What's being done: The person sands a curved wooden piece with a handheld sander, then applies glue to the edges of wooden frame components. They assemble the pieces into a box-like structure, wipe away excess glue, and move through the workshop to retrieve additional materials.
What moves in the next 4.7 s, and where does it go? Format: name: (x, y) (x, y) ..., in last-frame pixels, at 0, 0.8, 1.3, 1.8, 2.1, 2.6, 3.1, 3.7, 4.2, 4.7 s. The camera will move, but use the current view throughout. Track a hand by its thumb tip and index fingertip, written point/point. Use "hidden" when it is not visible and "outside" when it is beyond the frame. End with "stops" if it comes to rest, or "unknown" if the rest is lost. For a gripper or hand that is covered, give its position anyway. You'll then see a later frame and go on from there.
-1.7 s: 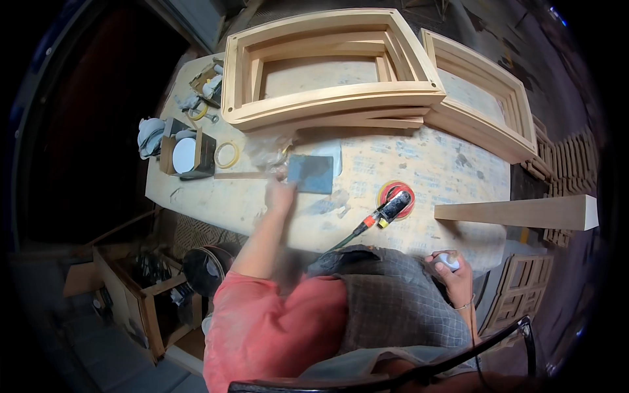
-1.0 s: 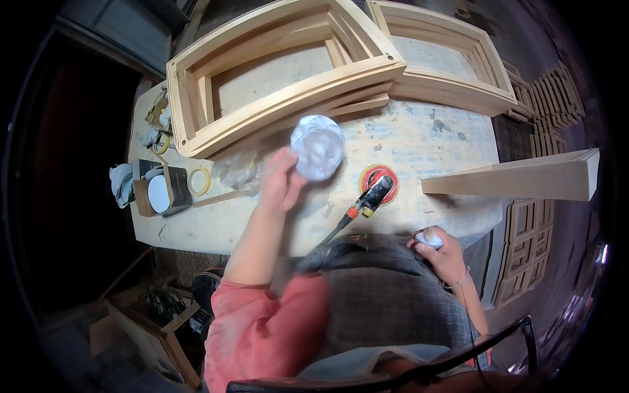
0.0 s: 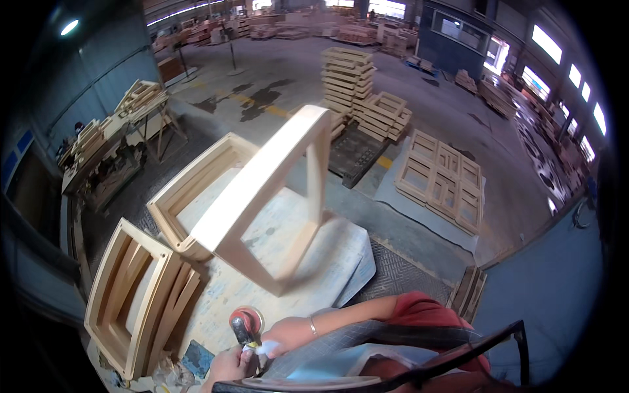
white glue bottle: (267, 348) (289, 313) (287, 361) (313, 362) (284, 349) (252, 341) (176, 322) (152, 284) (156, 278) (157, 277)
pale blue sanding disc: (250, 360) (268, 325) (266, 369) outside outside outside stops
left hand: (251, 353)/(244, 357) (262, 307)/(267, 319) (256, 356)/(268, 366) outside (206, 373)/(199, 369) (271, 360)/(254, 334) (184, 337)/(171, 318) (153, 289)/(144, 274) (158, 270)/(146, 269) (162, 265)/(149, 267)
right hand: (273, 357)/(270, 347) (295, 324)/(293, 299) (303, 366)/(292, 379) (319, 381)/(306, 377) (281, 371)/(273, 355) (242, 368)/(234, 329) (273, 272)/(269, 238) (233, 192)/(233, 187) (237, 199)/(235, 188) (240, 199)/(238, 189)

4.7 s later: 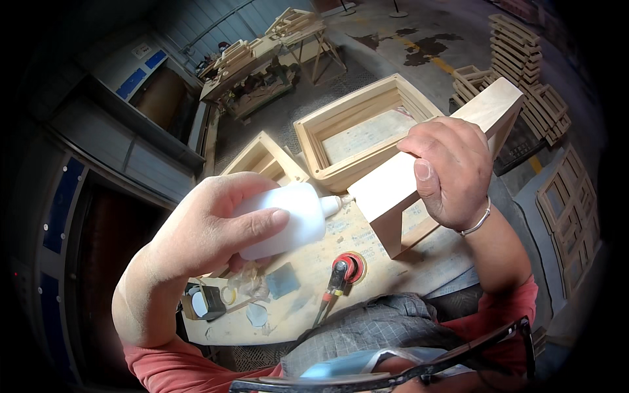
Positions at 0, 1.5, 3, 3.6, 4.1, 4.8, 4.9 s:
white glue bottle: (285, 218) (304, 197) (329, 196) (310, 196) (272, 246) (270, 280) (262, 285)
curved wooden frame: (432, 167) (433, 167) (433, 167) (433, 167) (435, 172) (449, 193) (449, 193)
left hand: (298, 212)/(279, 201) (301, 213)/(292, 193) (305, 236)/(299, 223) (292, 229)/(288, 214) (282, 244)/(290, 228) (295, 284)/(297, 272) (290, 288)/(291, 275)
right hand: (413, 159)/(414, 147) (418, 162)/(415, 146) (421, 159)/(413, 143) (413, 158)/(412, 145) (416, 184)/(410, 137) (365, 302)/(355, 294) (349, 333)/(330, 322)

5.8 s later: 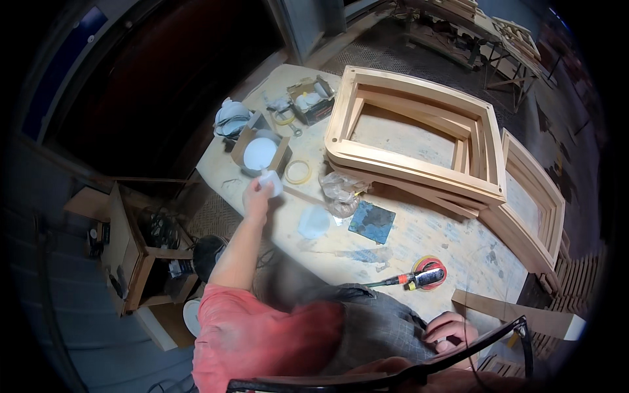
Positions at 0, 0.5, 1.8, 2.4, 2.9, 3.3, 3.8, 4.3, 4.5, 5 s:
white glue bottle: (270, 184) (285, 161) (327, 98) hidden hidden hidden hidden hidden hidden hidden
clear plastic bag of filler: (342, 192) (342, 192) (394, 204) (445, 298) (460, 315) (458, 324) (455, 336) stops
left hand: (270, 183)/(268, 178) (286, 161)/(285, 162) (381, 219)/(378, 224) (415, 279)/(425, 268) (455, 298)/(469, 291) (460, 305)/(477, 301) (461, 316)/(475, 314) (535, 319)/(566, 315) (534, 316)/(565, 316) (540, 319)/(568, 316)
right hand: (435, 345)/(430, 339) (459, 316)/(452, 316) (443, 292)/(417, 298) (450, 292)/(460, 273) (461, 307)/(464, 296) (465, 313)/(464, 304) (467, 322)/(473, 309) (466, 336)/(471, 328) stops

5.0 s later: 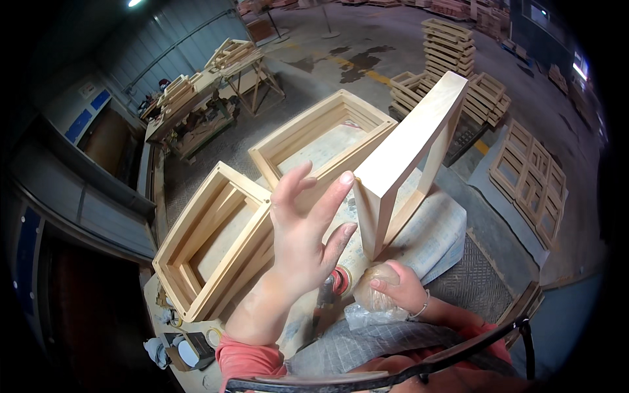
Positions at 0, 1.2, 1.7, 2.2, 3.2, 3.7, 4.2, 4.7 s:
curved wooden frame: (408, 165) (408, 165) (408, 165) (408, 165) (420, 215) (397, 247) (390, 251) (378, 267)
clear plastic bag of filler: (376, 296) (376, 295) (376, 293) (322, 309) (249, 300) stops
red and black orbital sander: (336, 282) (336, 282) (336, 282) (336, 282) (287, 312) (248, 331) stops
left hand: (349, 223)/(349, 181) (361, 219)/(363, 184) (317, 246)/(315, 241) (308, 304)/(310, 298) (295, 332)/(293, 336) (265, 342)/(265, 345) (297, 338)/(300, 343) (303, 347)/(310, 354)
right hand: (372, 284)/(374, 275) (371, 281)/(374, 273) (372, 279)/(372, 270) (343, 310)/(329, 293) (476, 175)/(454, 171) (480, 203)/(464, 207) (460, 249)/(456, 262) (356, 341)/(337, 331)

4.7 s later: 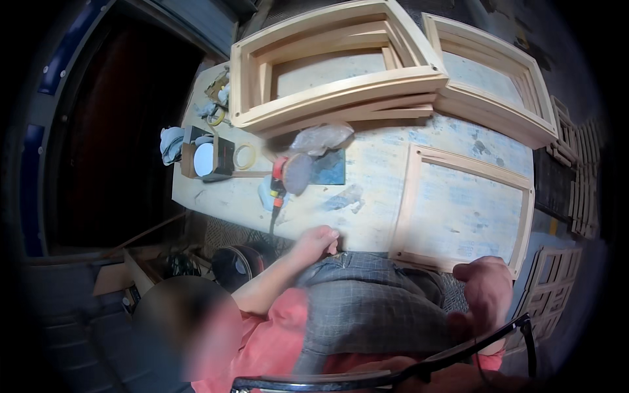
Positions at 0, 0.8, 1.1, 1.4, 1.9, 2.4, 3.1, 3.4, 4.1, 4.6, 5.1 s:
white glue bottle: hidden (205, 84) (205, 84) (205, 84) (209, 79) (184, 68) (151, 87) (141, 129) (149, 201) (188, 183) (262, 181)
small worn cardboard supply box: (220, 88) (220, 88) (222, 86) (234, 98) stops
left hand: (336, 233)/(335, 244) (222, 133)/(225, 139) (232, 101)/(226, 98) (235, 115)/(233, 117) (222, 101)/(219, 104) (200, 98)/(201, 88) (176, 91)/(195, 90) (172, 125)/(187, 122) (186, 191)/(209, 196) (210, 184)/(226, 175) (263, 184)/(264, 179)
right hand: (446, 304)/(456, 284) (168, 137)/(167, 101) (215, 47)/(221, 46) (249, 59)/(250, 56) (244, 64)/(243, 60) (229, 93)/(226, 73) (208, 91)/(201, 104) (193, 129)/(200, 136) (192, 210)/(192, 197) (229, 205)/(234, 190) (280, 193)/(291, 190)

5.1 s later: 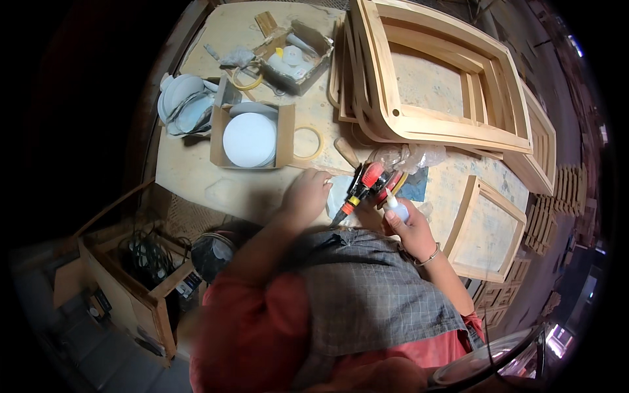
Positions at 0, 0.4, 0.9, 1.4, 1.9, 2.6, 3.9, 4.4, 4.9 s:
white glue bottle: (396, 209) (403, 224) (426, 228) (461, 244) (448, 258) (442, 240) (417, 211) (410, 233) (423, 310)
yellow utility knife: (279, 52) (279, 52) (279, 52) (279, 52) (279, 52) (279, 52) (279, 66) (376, 225) (394, 275)
left hand: (328, 186)/(327, 178) (343, 200)/(339, 186) (345, 211)/(341, 198) (339, 217)/(332, 218) (352, 211)/(344, 191) (316, 172)/(312, 167) (258, 76)/(260, 64) (366, 239)/(370, 223) (386, 285)/(387, 291)
right hand: (387, 214)/(388, 209) (390, 235)/(389, 230) (404, 232)/(403, 224) (449, 238)/(442, 236) (435, 252)/(429, 251) (437, 238)/(426, 234) (416, 213)/(405, 211) (388, 221)/(378, 227) (389, 285)/(378, 273)

